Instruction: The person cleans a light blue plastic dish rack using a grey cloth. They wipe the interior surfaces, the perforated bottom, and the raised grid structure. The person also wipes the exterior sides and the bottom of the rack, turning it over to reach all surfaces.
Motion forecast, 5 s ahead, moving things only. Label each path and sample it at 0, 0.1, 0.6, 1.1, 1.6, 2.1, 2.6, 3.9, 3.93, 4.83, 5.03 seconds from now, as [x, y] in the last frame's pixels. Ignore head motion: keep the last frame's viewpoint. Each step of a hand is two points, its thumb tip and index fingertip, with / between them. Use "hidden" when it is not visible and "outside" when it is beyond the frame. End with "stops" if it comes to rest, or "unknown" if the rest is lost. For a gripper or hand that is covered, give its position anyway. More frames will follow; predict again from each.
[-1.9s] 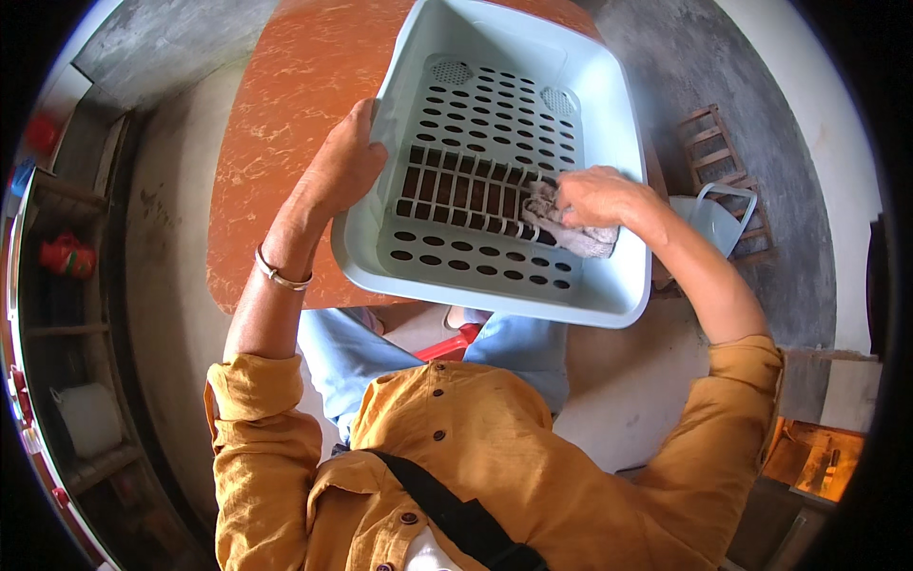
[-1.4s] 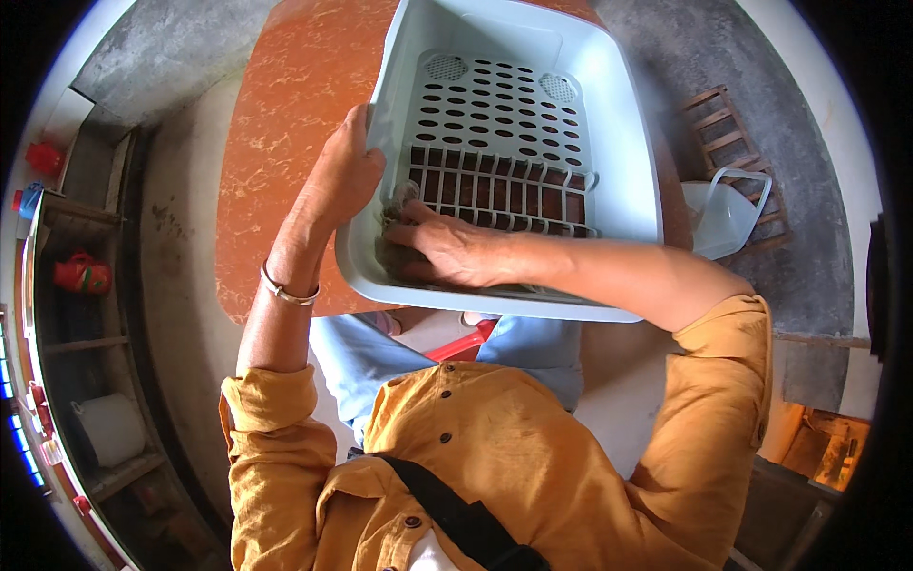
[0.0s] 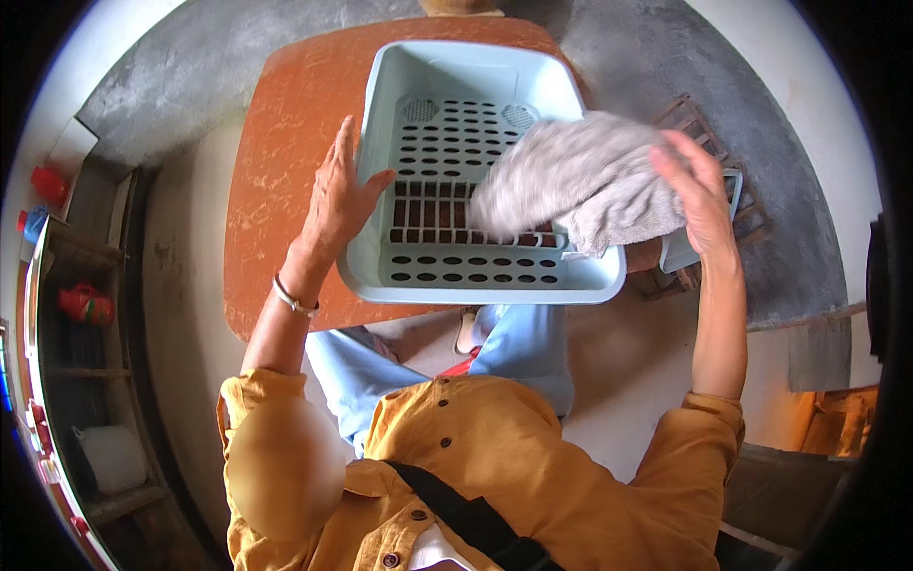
light blue plastic dish rack: [474, 178] [474, 178] [477, 168] [477, 128] [448, 141] [447, 177] [446, 194] [462, 197] [463, 197] [349, 188] [356, 187]
grey cloth: [585, 183] [643, 165] [670, 236] [652, 200] [526, 100] [517, 196] [518, 107] [546, 113] [546, 113] [443, 208] [477, 183]
left hand: [385, 172]/[356, 121] [413, 173]/[390, 112] [568, 291]/[579, 274] [463, 232]/[444, 226] [467, 312]/[456, 276] [475, 319]/[477, 215] [375, 276]/[408, 170] [406, 297]/[427, 180] [408, 297]/[428, 180] [392, 224]/[371, 197] [388, 236]/[363, 218]
right hand: [653, 152]/[644, 138] [741, 164]/[725, 145] [701, 237]/[682, 203] [622, 228]/[636, 187] [484, 131]/[477, 122] [467, 231]/[460, 198] [455, 122]/[459, 95] [498, 121]/[485, 101] [491, 129]/[484, 104] [394, 231]/[417, 195] [414, 183]/[426, 159]

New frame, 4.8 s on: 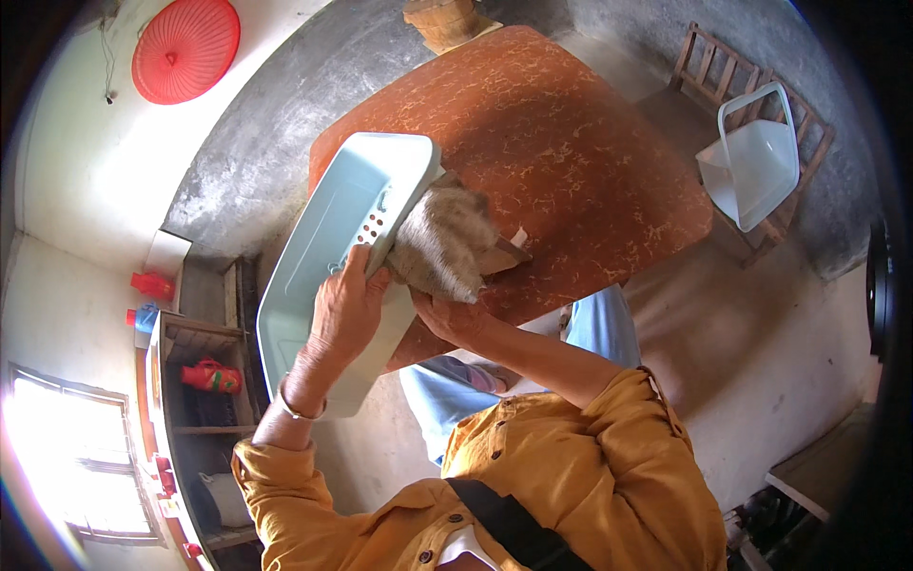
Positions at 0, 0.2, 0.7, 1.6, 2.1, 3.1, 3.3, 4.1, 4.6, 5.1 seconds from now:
light blue plastic dish rack: [347, 257] [350, 255] [355, 257] [388, 241] [382, 228] [388, 234] [375, 268] [374, 259] [356, 243] [375, 248]
grey cloth: [445, 243] [469, 210] [479, 210] [463, 141] [462, 199] [482, 208] [445, 287] [497, 238] [455, 294] [427, 191]
left hand: [387, 273]/[369, 257] [386, 284]/[365, 275] [376, 286]/[359, 278] [423, 335]/[409, 327] [419, 314]/[399, 307] [431, 313]/[418, 264] [423, 224]/[417, 200] [418, 321]/[417, 250] [418, 331]/[414, 278] [418, 361]/[408, 341]
right hand: [410, 273]/[417, 239] [411, 231]/[419, 206] [440, 215]/[434, 208] [430, 174]/[423, 162] [439, 230]/[430, 212] [445, 237]/[435, 218] [409, 333]/[396, 304] [447, 275]/[439, 245] [415, 336]/[409, 303] [410, 241]/[401, 227]

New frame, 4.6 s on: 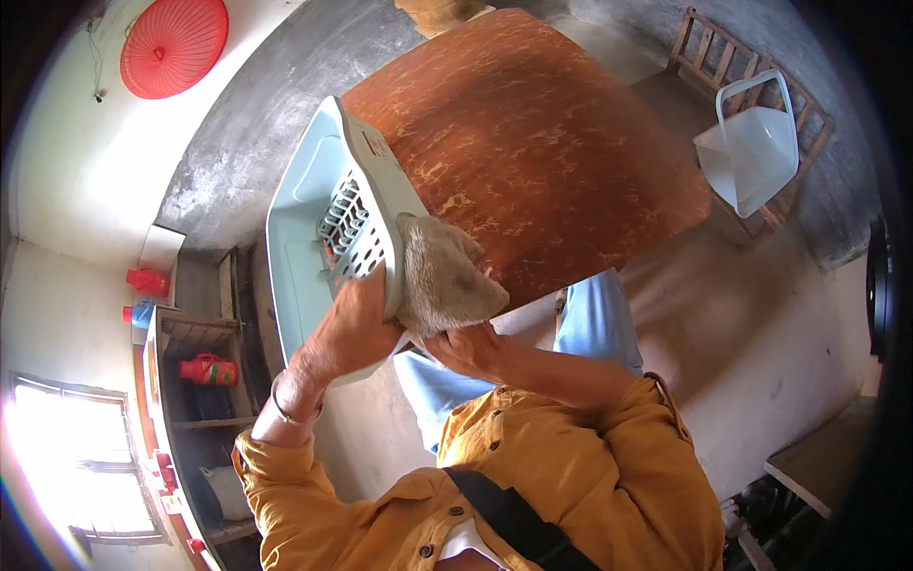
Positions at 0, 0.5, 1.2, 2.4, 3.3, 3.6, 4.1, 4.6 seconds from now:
light blue plastic dish rack: [342, 228] [362, 234] [368, 237] [354, 238] [363, 274] [375, 267] [352, 281] [362, 268]
grey cloth: [445, 278] [415, 173] [419, 157] [391, 311] [462, 212] [507, 171] [476, 215] [485, 198]
left hand: [408, 317]/[403, 263] [408, 348]/[397, 328] [409, 355]/[403, 340] [339, 215]/[381, 209] [417, 322]/[427, 247] [412, 335]/[420, 264] [416, 288]/[408, 226] [403, 311]/[408, 255]
right hand: [406, 323]/[399, 289] [398, 225]/[389, 212] [398, 198]/[392, 195] [385, 368]/[365, 348] [435, 255]/[433, 240] [464, 190]/[455, 184] [431, 253]/[430, 229] [467, 189]/[444, 187]

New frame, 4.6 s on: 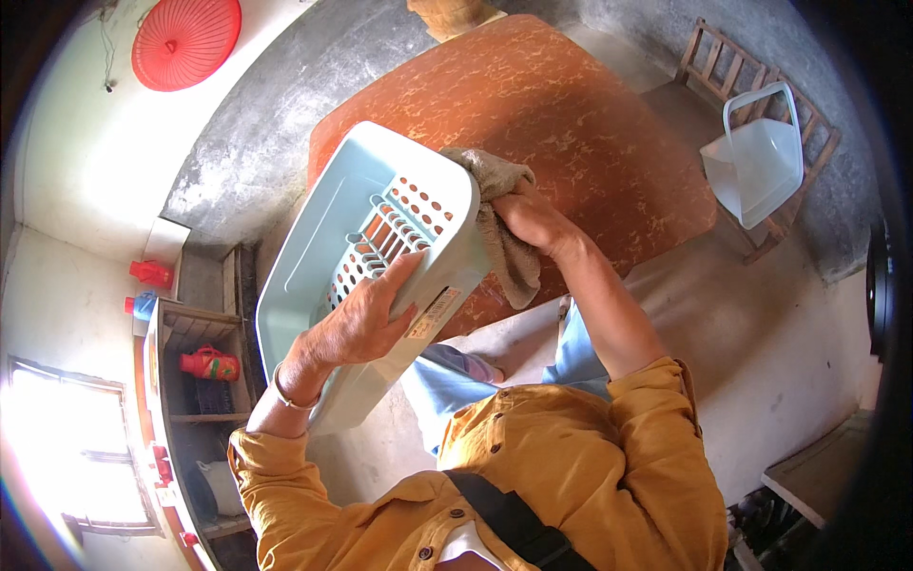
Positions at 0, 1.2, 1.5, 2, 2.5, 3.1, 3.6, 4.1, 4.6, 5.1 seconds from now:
light blue plastic dish rack: [371, 264] [362, 237] [348, 247] [373, 246] [360, 266] [355, 257] [342, 265] [337, 249] [342, 242] [319, 201]
grey cloth: [496, 200] [512, 229] [529, 202] [535, 165] [532, 216] [526, 266] [504, 294] [455, 270] [391, 195] [321, 264]
left hand: [411, 309]/[418, 253] [464, 280]/[458, 269] [478, 290]/[470, 276] [490, 362]/[468, 267] [476, 289]/[475, 221] [446, 322]/[461, 282] [421, 339]/[429, 320] [448, 353]/[406, 342] [329, 371]/[298, 373] [240, 319]/[242, 350]
right hand: [479, 190]/[456, 187] [487, 221]/[478, 200] [500, 202]/[491, 179] [506, 177]/[490, 170] [488, 243]/[503, 214] [522, 230]/[513, 202] [491, 251]/[486, 221] [425, 313]/[420, 280] [344, 261]/[337, 241] [314, 309]/[292, 275]

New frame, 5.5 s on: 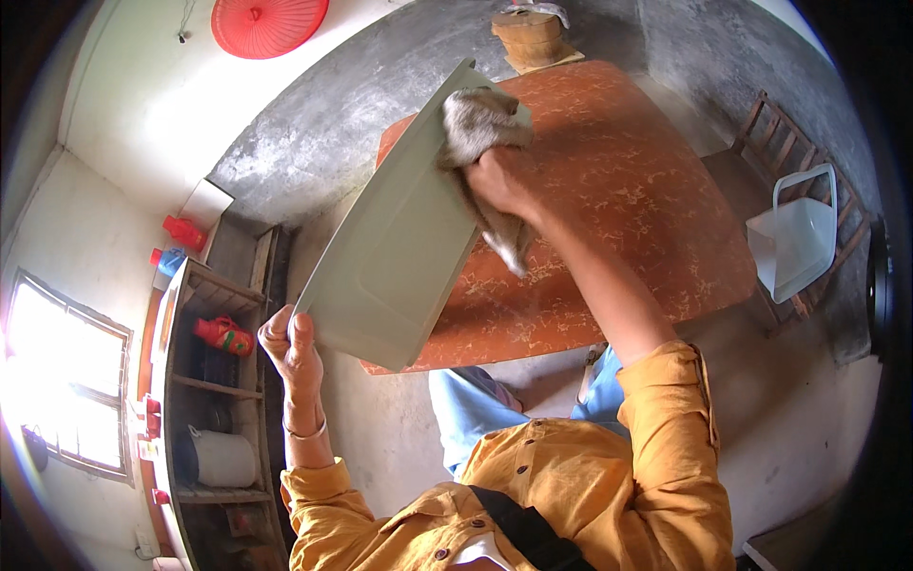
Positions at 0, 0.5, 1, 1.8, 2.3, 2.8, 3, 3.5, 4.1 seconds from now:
light blue plastic dish rack: [399, 228] [408, 236] [430, 239] [431, 243] [369, 216] [366, 215] [366, 217] [364, 221] [444, 244]
grey cloth: [482, 140] [455, 193] [502, 191] [499, 181] [570, 263] [575, 276] [574, 277] [575, 278] [586, 274]
left hand: [303, 315]/[294, 341] [316, 322]/[308, 350] [360, 333]/[348, 355] [354, 325]/[343, 350] [232, 275]/[254, 267] [226, 276]/[248, 264] unknown
right hand: [466, 163]/[469, 163] [447, 220]/[430, 186] [479, 226]/[468, 193] [480, 214]/[468, 188] [584, 230]/[578, 220] [599, 255]/[591, 241] [600, 254]/[593, 240] [599, 252]/[591, 244] [610, 246]/[600, 230]

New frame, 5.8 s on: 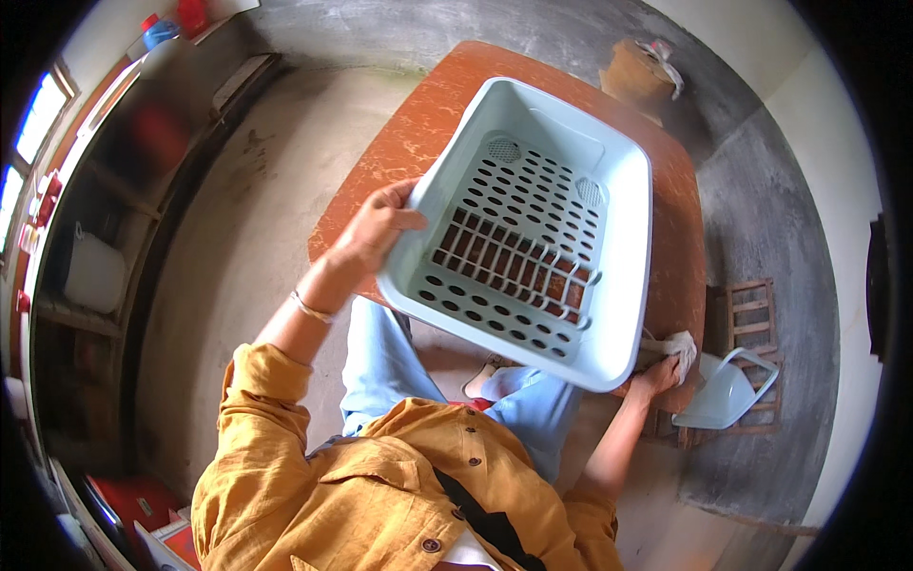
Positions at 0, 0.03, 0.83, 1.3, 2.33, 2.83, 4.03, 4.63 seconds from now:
light blue plastic dish rack: [525, 231] [526, 228] [542, 228] [542, 228] [542, 228] [549, 229] [561, 195] [551, 186]
grey cloth: [671, 351] [672, 351] [648, 353] [645, 354] [637, 358] [636, 357] [624, 353] [622, 352]
left hand: [429, 224]/[444, 188] [431, 230]/[444, 191] [573, 359]/[586, 325] [568, 384]/[583, 369] [508, 251]/[517, 223] [524, 227]/[513, 211] [553, 139]/[539, 125] [563, 107]/[531, 102]
right hand: [676, 352]/[679, 342] [675, 353]/[678, 343] [669, 352]/[672, 344] [664, 356]/[667, 347] [661, 359]/[664, 352] [660, 357]/[661, 350] [652, 360]/[655, 352] [652, 359]/[657, 347]

